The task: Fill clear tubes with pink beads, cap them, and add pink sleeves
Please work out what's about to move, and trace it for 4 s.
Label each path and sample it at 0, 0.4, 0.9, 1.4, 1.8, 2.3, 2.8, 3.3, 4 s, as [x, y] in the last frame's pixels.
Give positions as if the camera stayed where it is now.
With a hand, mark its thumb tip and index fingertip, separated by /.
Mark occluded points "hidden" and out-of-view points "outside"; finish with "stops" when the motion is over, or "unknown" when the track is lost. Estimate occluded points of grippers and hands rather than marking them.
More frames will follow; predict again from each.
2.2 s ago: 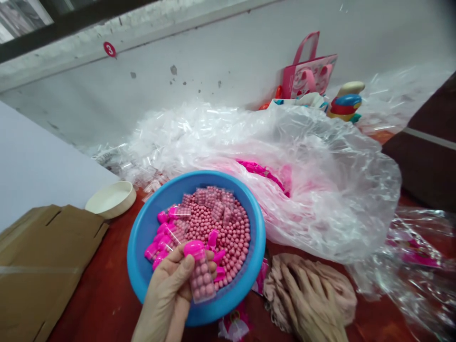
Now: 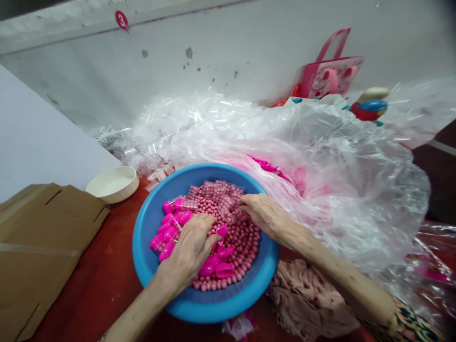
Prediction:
clear tube of pink beads: [231, 205] [234, 206] [221, 205] [200, 227] [206, 247] [211, 254] [210, 256] [211, 264] [197, 256]
bright pink cap: hidden hidden hidden [221, 235] [219, 226] [226, 232] [221, 242] [216, 251] [200, 242]
left hand: [217, 236]/[220, 225] [232, 219]/[233, 204] [222, 210]/[222, 200] [204, 227]/[201, 214] [209, 246]/[210, 236] [215, 256]/[218, 242] [215, 261]/[215, 246] [218, 264]/[218, 249] [207, 248]/[207, 236]
right hand: [246, 210]/[239, 212] [249, 212]/[238, 203] [239, 233]/[234, 235] [233, 242]/[233, 251] [237, 230]/[226, 226] [238, 237]/[235, 239] [238, 241]/[232, 245] [237, 254]/[229, 270] [200, 261]/[198, 235]

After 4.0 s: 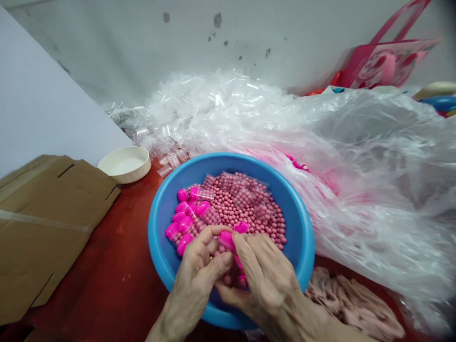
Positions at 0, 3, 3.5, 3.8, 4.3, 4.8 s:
clear tube of pink beads: [225, 256] hidden outside outside [220, 221] hidden
bright pink cap: [227, 240] hidden outside outside [216, 201] [221, 206]

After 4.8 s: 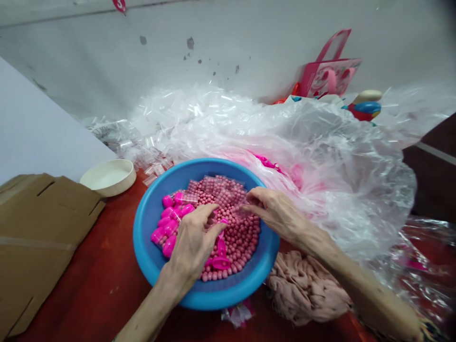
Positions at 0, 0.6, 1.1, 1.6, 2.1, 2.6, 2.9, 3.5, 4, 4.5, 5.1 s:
clear tube of pink beads: [241, 209] [199, 232] [198, 237] [204, 244] [204, 245] [200, 235] [199, 238] [194, 243] [199, 237] [196, 246] [193, 250]
bright pink cap: hidden hidden [234, 224] [223, 222] [215, 228] [233, 237] [230, 226] [211, 233] [230, 216] [195, 226] [193, 228]
left hand: [223, 219]/[222, 205] [198, 230]/[194, 220] [204, 238]/[203, 226] [214, 248]/[216, 234] [212, 249]/[212, 231] [206, 241]/[204, 224] [204, 242]/[203, 229] [209, 247]/[210, 226] [210, 246]/[209, 225] [207, 246]/[212, 244] [205, 250]/[209, 237]
right hand: [244, 206]/[245, 205] [227, 235]/[215, 240] [234, 236]/[221, 217] [219, 226]/[210, 219] [222, 237]/[206, 220] [242, 231]/[239, 235] [236, 224]/[240, 233] [198, 230]/[186, 234] [205, 219]/[206, 232] [206, 247]/[189, 218] [210, 243]/[188, 221]

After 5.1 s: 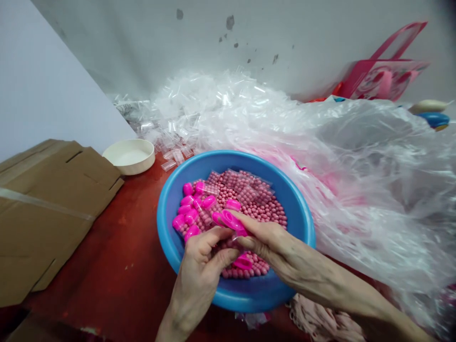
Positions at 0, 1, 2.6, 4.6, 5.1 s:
clear tube of pink beads: [225, 245] [227, 244] [239, 250] hidden hidden
bright pink cap: [232, 222] [232, 220] [254, 245] hidden hidden
left hand: [238, 248]/[245, 235] [232, 246]/[235, 232] [243, 248]/[245, 269] outside unknown
right hand: [254, 243]/[227, 213] [268, 271]/[243, 241] [270, 252]/[250, 231] [289, 310]/[279, 312] [271, 309]/[254, 301]

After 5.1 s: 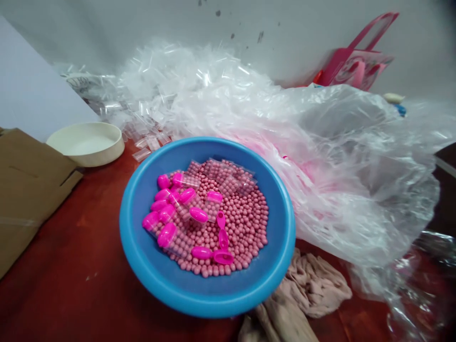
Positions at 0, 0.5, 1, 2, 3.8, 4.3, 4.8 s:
clear tube of pink beads: hidden hidden [277, 327] outside outside [207, 230] hidden
bright pink cap: hidden hidden [279, 309] [275, 312] outside [202, 236] hidden
clear tube of pink beads: hidden hidden hidden hidden hidden [265, 190] [235, 178]
crumpled beige cloth: [313, 283] [313, 283] [322, 288] [333, 297] [354, 325] stops
right hand: [250, 299]/[235, 293] [255, 293]/[243, 293] [283, 256]/[272, 259] [285, 278]/[268, 265] outside/[296, 313] [304, 255]/[283, 259] [232, 186]/[233, 179]

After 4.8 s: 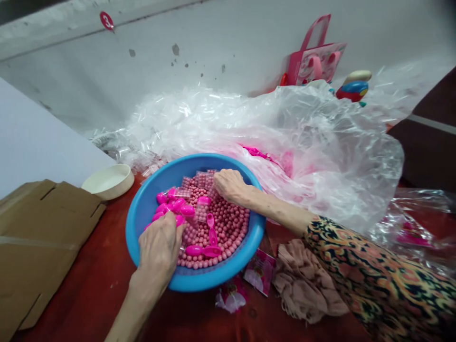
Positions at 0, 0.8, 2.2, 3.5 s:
clear tube of pink beads: [213, 182] [204, 212] [183, 231] [183, 255]
bright pink cap: [210, 220] hidden [212, 207] [198, 229]
left hand: [184, 224]/[178, 228] [205, 220]/[206, 206] [192, 227]/[190, 224] [197, 242]/[194, 226]
right hand: [214, 190]/[215, 184] [195, 214]/[212, 214] [218, 218]/[216, 222] [187, 264]/[203, 244]

